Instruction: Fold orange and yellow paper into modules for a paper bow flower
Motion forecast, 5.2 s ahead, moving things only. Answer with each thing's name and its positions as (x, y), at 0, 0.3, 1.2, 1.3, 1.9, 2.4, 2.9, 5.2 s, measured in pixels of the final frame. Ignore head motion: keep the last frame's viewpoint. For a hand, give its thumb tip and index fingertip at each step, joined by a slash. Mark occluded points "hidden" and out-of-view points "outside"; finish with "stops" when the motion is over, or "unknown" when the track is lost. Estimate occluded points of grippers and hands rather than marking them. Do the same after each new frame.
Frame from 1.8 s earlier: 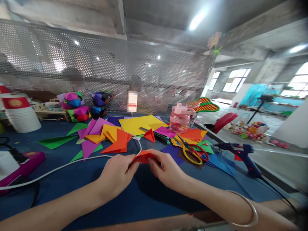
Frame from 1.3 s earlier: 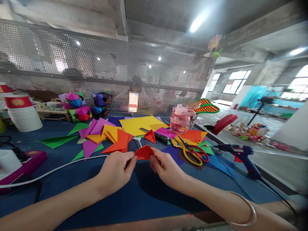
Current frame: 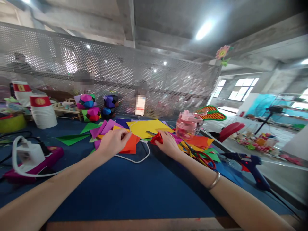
folded orange paper module: (156, 139) (156, 140) (155, 148) stops
orange paper sheet: (129, 148) (129, 148) (135, 139) (140, 141) (143, 143) (143, 145) (143, 165) (149, 183)
left hand: (130, 137)/(128, 133) (127, 136)/(126, 132) (134, 140)/(132, 136) (138, 144)/(135, 141) (141, 142)/(140, 143) (140, 140)/(140, 141) (139, 158)/(141, 141) unknown
right hand: (156, 139)/(158, 133) (155, 138)/(157, 133) (150, 151)/(146, 139) (150, 152)/(144, 141) (151, 151)/(148, 152) (151, 150)/(148, 152) (154, 168)/(150, 173) (152, 178)/(154, 178)

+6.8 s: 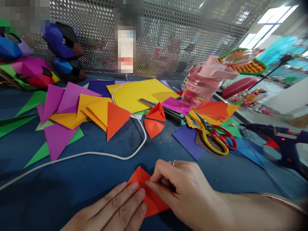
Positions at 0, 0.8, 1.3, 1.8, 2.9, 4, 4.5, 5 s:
orange paper sheet: (146, 194) (146, 189) (149, 195) (149, 197) (135, 203) (141, 195) (139, 202) (146, 217)
left hand: (125, 218)/(145, 205) outside/(147, 208) unknown
right hand: (152, 180)/(158, 186) (150, 198)/(142, 174) (174, 198)/(162, 159) (179, 223)/(152, 189) outside/(141, 204) outside/(140, 222) outside/(162, 214) outside/(181, 222)

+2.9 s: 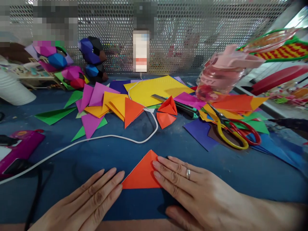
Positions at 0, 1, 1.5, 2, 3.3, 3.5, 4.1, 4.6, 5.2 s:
orange paper sheet: (147, 174) (152, 168) (150, 174) (155, 181) (142, 167) (142, 162) (148, 180) (149, 170) (150, 164)
right hand: (168, 208)/(152, 176) (166, 217)/(151, 187) (188, 208)/(170, 186) (201, 198)/(185, 188) (168, 164)/(166, 179) (171, 164)/(165, 174) (169, 177)/(166, 178) (167, 185)/(165, 182) (160, 156)/(168, 160)

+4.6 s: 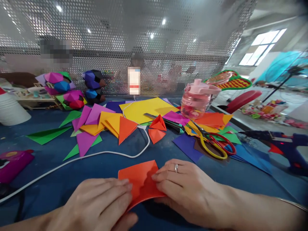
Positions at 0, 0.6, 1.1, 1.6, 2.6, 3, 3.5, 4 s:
orange paper sheet: (141, 182) (142, 178) (144, 174) (146, 174) (145, 175) (144, 173) (142, 173) (139, 172)
left hand: (132, 211)/(134, 197) (123, 173)/(127, 178) (133, 181)/(140, 181) (131, 182)/(139, 182) (134, 194)/(140, 181) (138, 198)/(139, 179) (136, 205)/(139, 181) (132, 228)/(139, 189)
right hand: (157, 196)/(157, 195) (151, 170)/(159, 174) (155, 169)/(156, 167) (157, 166)/(159, 167) (158, 165)/(154, 159) (162, 161)/(149, 163) (152, 188)/(145, 195) (152, 188)/(143, 192)

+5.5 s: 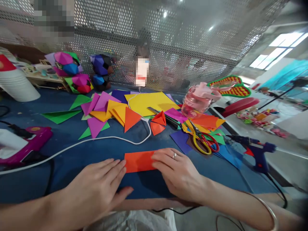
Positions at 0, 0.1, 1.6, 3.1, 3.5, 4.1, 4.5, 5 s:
orange paper sheet: (140, 162) (138, 161) (138, 170) (139, 165) stops
right hand: (160, 166)/(151, 165) (149, 165)/(144, 155) (154, 160)/(150, 160) (148, 162)/(154, 163) (148, 160)/(152, 161) (146, 158)/(149, 156) (147, 156)/(149, 157) (149, 156)/(150, 156)

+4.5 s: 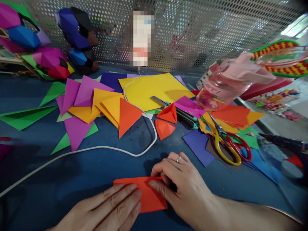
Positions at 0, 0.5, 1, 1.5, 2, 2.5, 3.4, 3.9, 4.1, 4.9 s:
orange paper sheet: (141, 194) (142, 195) (139, 190) (140, 192) (138, 197) (137, 204) (140, 216) (140, 216) (140, 211) (147, 218)
left hand: (121, 218)/(140, 207) outside/(139, 212) (127, 228)/(140, 209) (120, 228)/(138, 207) unknown
right hand: (151, 178)/(155, 180) (155, 178)/(156, 179) outside outside/(157, 222) outside/(161, 219) outside/(164, 221) (192, 217)/(174, 212) (156, 215)/(157, 188) (155, 214)/(157, 186) outside/(162, 221)

